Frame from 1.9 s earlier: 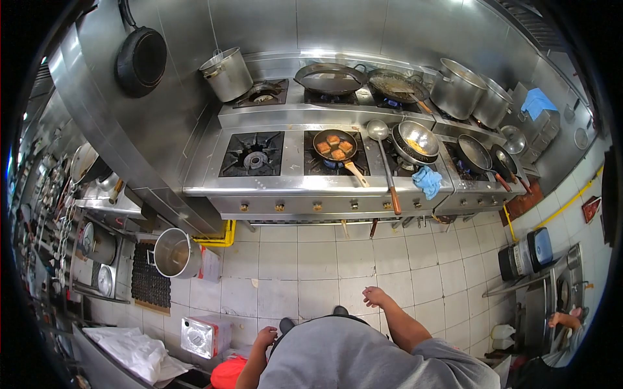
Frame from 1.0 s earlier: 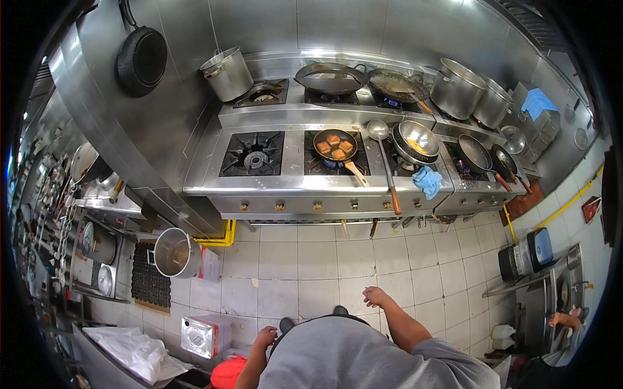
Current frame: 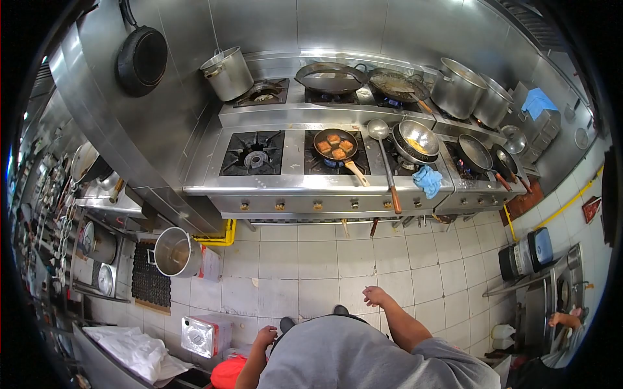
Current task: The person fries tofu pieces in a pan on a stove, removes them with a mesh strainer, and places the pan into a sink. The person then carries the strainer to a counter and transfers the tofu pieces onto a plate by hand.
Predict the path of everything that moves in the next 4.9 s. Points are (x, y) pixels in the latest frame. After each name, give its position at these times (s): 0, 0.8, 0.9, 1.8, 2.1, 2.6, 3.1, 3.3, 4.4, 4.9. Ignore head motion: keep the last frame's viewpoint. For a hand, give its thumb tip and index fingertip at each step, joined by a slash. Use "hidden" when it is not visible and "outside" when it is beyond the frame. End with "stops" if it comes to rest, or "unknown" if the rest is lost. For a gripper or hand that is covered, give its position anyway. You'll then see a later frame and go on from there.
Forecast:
long wooden chopsticks: hidden hidden (365, 284) (254, 280) (246, 288) (265, 295) (279, 303) (277, 298) (277, 298) (277, 291)
fried tofu piece: (334, 139) (334, 139) (334, 139) (334, 139) (334, 139) (334, 139) (347, 140) (344, 141) stops
left hand: (275, 331)/(276, 326) (276, 330)/(275, 326) (276, 328)/(276, 324) (264, 290)/(266, 289) (251, 302)/(254, 302) (270, 314)/(271, 314) (279, 318)/(279, 320) (278, 314)/(276, 316) (270, 313)/(268, 315) (271, 307)/(268, 310)
right hand: (363, 290)/(363, 292) (363, 291)/(362, 292) (362, 290)/(360, 291) (291, 303)/(285, 287) (340, 213)/(341, 204) (355, 172)/(357, 174) (339, 176)/(338, 180) (346, 174)/(344, 179) (340, 273)/(340, 275) (339, 255)/(340, 257)

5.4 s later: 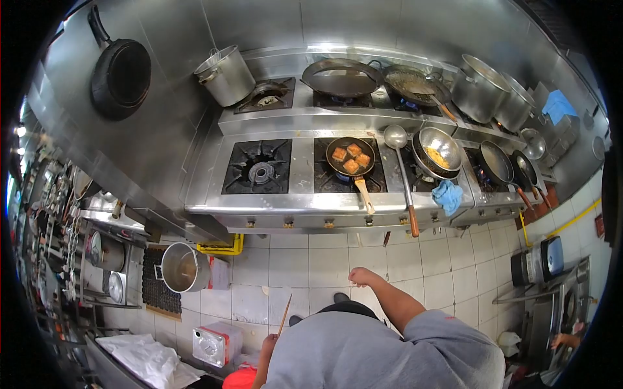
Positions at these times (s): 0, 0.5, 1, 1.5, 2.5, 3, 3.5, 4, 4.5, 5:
long wooden chopsticks: (285, 316) (290, 316) (287, 313) (287, 315) (266, 296) (311, 226) (384, 171) (374, 174) (382, 173) (371, 174)
left hand: (279, 333)/(277, 334) (284, 336)/(279, 335) (280, 332)/(277, 332) (283, 334)/(279, 333) (289, 301)/(292, 299) (284, 307)/(286, 305) (281, 333)/(280, 332) stops
right hand: (348, 277)/(349, 278) (348, 283)/(349, 285) (347, 282)/(348, 283) (348, 282)/(349, 283) (303, 307)/(299, 299) (329, 236)/(326, 234) (404, 173)/(399, 170) (390, 174)/(387, 172) (398, 175)/(395, 172) (383, 175)/(380, 172)

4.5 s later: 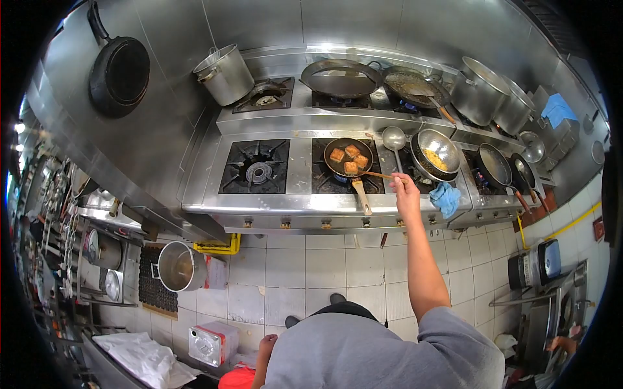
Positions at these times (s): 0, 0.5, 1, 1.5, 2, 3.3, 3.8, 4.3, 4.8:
long wooden chopsticks: (380, 175) (369, 176) (375, 178) (379, 175) (373, 179) (369, 171) (374, 170) (366, 164) (375, 161)
right hand: (396, 177)/(393, 174) (381, 177)/(378, 174) (392, 178)/(389, 176) (392, 181)/(392, 178) (388, 183)/(387, 181) (383, 177)/(383, 173) (387, 174)/(387, 172) (376, 169)/(377, 166) (387, 167)/(386, 165)

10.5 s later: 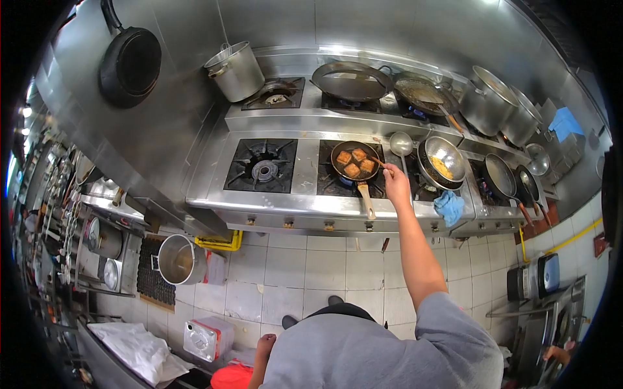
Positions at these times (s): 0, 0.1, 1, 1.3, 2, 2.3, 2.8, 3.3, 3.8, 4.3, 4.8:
long wooden chopsticks: (380, 162) (377, 164) (371, 162) (378, 162) (373, 166) (374, 165) (402, 175) (433, 282) (418, 336) (402, 374) (441, 311)
left hand: (274, 334)/(274, 334) (274, 335)/(274, 335) (274, 334)/(274, 333) (275, 336)/(274, 336) (274, 335)/(273, 335) (274, 336)/(274, 335) (293, 320)/(293, 323) (324, 247)/(319, 243) (333, 225)/(327, 225) (334, 226)/(327, 227) (336, 306)/(335, 303)
right hand: (387, 168)/(388, 163) (385, 167)/(386, 163) (381, 164)/(380, 161) (388, 163)/(388, 160) (378, 166)/(378, 163) (384, 169)/(383, 166) (426, 203)/(423, 201) (435, 317)/(433, 310) outside (402, 388)/(403, 386) (425, 339)/(423, 337)

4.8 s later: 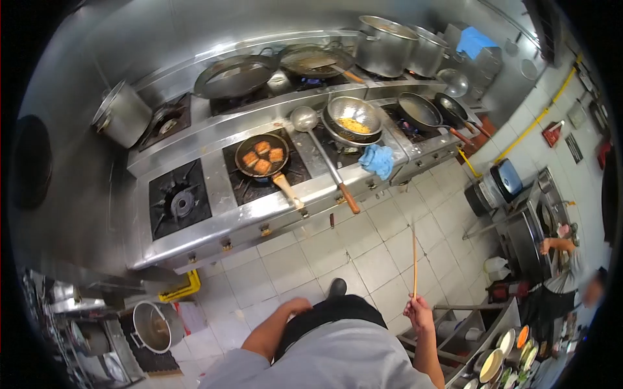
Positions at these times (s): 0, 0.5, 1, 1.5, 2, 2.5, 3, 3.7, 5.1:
long wooden chopsticks: (415, 265) (385, 244) (434, 275) (486, 290) hidden outside hidden hidden hidden
left hand: (311, 302)/(309, 300) (272, 320)/(270, 321) (305, 304)/(304, 305) (326, 279)/(324, 279) (336, 294)/(336, 291) (387, 293)/(383, 293) (376, 301)/(372, 303) (289, 234)/(291, 232) (359, 289)/(358, 293)
right hand: (413, 297)/(409, 295) (403, 251)/(399, 250) (437, 266)/(436, 265) (501, 307)/(498, 307) unknown

